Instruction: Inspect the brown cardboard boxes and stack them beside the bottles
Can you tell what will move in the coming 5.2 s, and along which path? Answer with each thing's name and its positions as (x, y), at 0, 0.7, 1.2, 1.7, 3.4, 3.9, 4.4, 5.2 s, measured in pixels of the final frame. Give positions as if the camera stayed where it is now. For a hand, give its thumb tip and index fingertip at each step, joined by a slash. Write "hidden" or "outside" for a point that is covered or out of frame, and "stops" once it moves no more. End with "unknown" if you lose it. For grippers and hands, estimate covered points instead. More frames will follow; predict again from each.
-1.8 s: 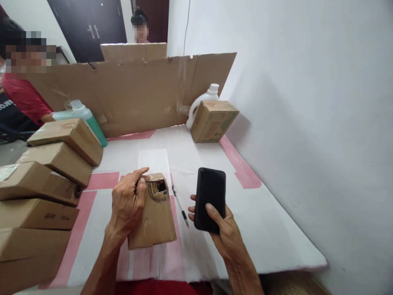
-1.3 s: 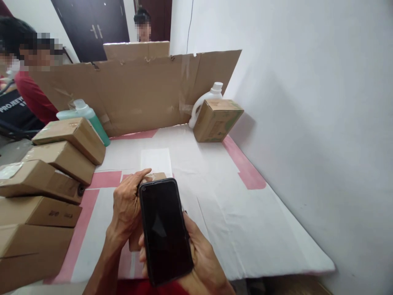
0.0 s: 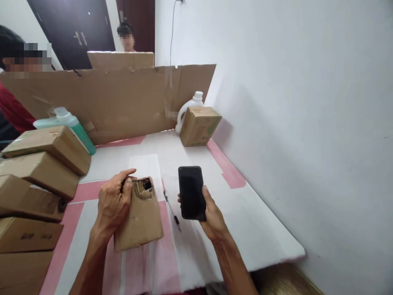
black smartphone: (192, 193) (188, 202) (193, 204) stops
taped cardboard box with torn corner: (140, 215) (137, 192) (145, 201) (122, 206) (215, 137) (210, 142) stops
cardboard box with blackened corner hole: (22, 275) (22, 275) (22, 275) (22, 275) (22, 275) (22, 275) outside (111, 189)
left hand: (130, 178)/(137, 170) (123, 157)/(130, 154) (121, 210)/(125, 199) (108, 238)/(88, 212) unknown
right hand: (202, 185)/(184, 191) (187, 198)/(191, 191) (157, 210)/(157, 198) (164, 211)/(151, 206) (220, 146)/(217, 148) (136, 215)/(136, 212) outside/(57, 267) unknown

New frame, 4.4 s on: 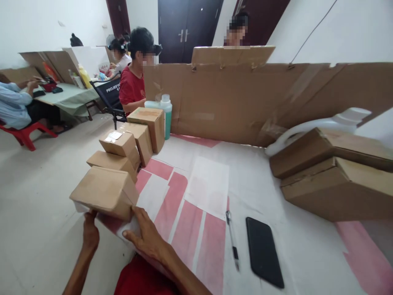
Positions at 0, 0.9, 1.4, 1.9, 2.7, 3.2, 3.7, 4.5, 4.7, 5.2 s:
clear pen with black grip: (232, 239) (232, 239) (232, 239) (232, 239) (232, 239) (232, 239) (232, 239) (232, 239) (236, 230) (349, 268)
cardboard box with blackened corner hole: (106, 193) (231, 188) (244, 187) (263, 201) (255, 185) (266, 206) (249, 226) (263, 230) (268, 232) (273, 233)

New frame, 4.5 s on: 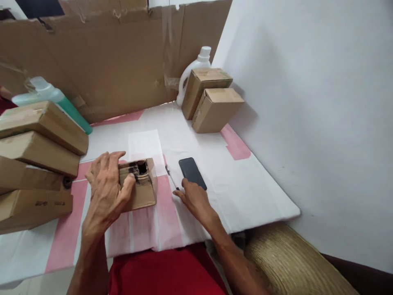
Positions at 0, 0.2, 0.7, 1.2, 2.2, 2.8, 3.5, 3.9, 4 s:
black smartphone: (193, 173) (193, 173) (193, 173) (193, 173) (190, 170) (186, 174) (153, 206) stops
clear pen with black grip: (172, 179) (172, 179) (162, 170) (143, 178) (171, 184) stops
cardboard box with blackened corner hole: (138, 185) (137, 186) (142, 188) (142, 187) (139, 185) (140, 186) (125, 187) stops
left hand: (130, 172)/(128, 155) (127, 187)/(128, 160) (133, 186)/(130, 169) (133, 186)/(129, 169) (133, 182)/(126, 165) (133, 182)/(128, 166) (130, 187)/(129, 170) stops
right hand: (176, 190)/(180, 188) (176, 190)/(176, 191) (176, 167)/(178, 166) (147, 175)/(146, 174) (182, 181)/(188, 178) (183, 177)/(186, 176) (168, 184)/(130, 207) stops

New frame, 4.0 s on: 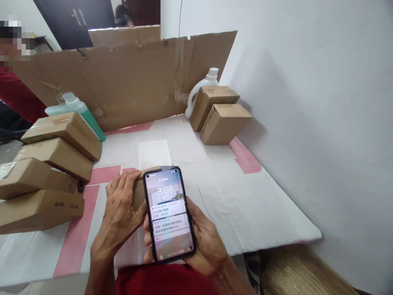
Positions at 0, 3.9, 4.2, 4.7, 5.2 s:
black smartphone: (169, 214) (194, 183) stops
cardboard box with blackened corner hole: (139, 193) (231, 143) stops
flat cardboard box with black ring mark: (42, 210) (42, 210) (42, 210) (83, 205) (142, 181)
left hand: (147, 193)/(143, 176) (186, 185)/(179, 176) outside (89, 243)/(79, 231) (160, 226)/(152, 209)
right hand: (182, 192)/(149, 210) (250, 173)/(254, 165) (124, 210)/(121, 202) (106, 203)/(108, 187) (154, 172)/(146, 171)

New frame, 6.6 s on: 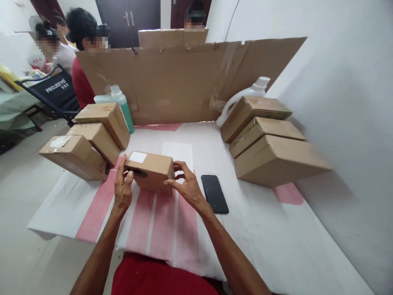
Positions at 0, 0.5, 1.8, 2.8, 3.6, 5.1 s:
black smartphone: (215, 193) (215, 193) (215, 193) (215, 193) (213, 188) (179, 205)
clear pen with black grip: hidden hidden (199, 191) (243, 192) (222, 202) (222, 202)
flat cardboard box with black ring mark: (149, 172) (166, 205) (183, 211) (187, 209) (187, 209) (199, 207)
left hand: (131, 171)/(125, 156) (148, 181)/(148, 172) (176, 198)/(164, 178) (175, 196)/(163, 178) (175, 196)/(163, 177) (159, 194)/(171, 196)
right hand: (165, 179)/(170, 165) (186, 183)/(183, 194) (186, 187)/(182, 185) (229, 191)/(235, 200) (209, 201)/(219, 196) (189, 195)/(170, 199)

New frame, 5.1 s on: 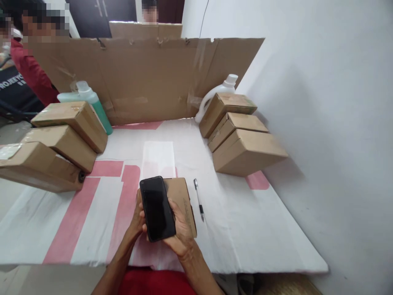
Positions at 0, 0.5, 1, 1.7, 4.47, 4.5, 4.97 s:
black smartphone: (157, 208) (159, 205) (172, 201) (189, 192) (184, 200) stops
flat cardboard box with black ring mark: (181, 205) (170, 211) (158, 217) (166, 208) (237, 175) stops
cardboard box with white label: (40, 166) (40, 166) (40, 166) (40, 166) (40, 166) outside (106, 168)
right hand: (167, 196)/(148, 203) (169, 194)/(151, 198) (186, 193)/(165, 194) (194, 191)/(190, 192) (121, 205)/(117, 197) (117, 203)/(114, 193) (128, 170)/(124, 169)

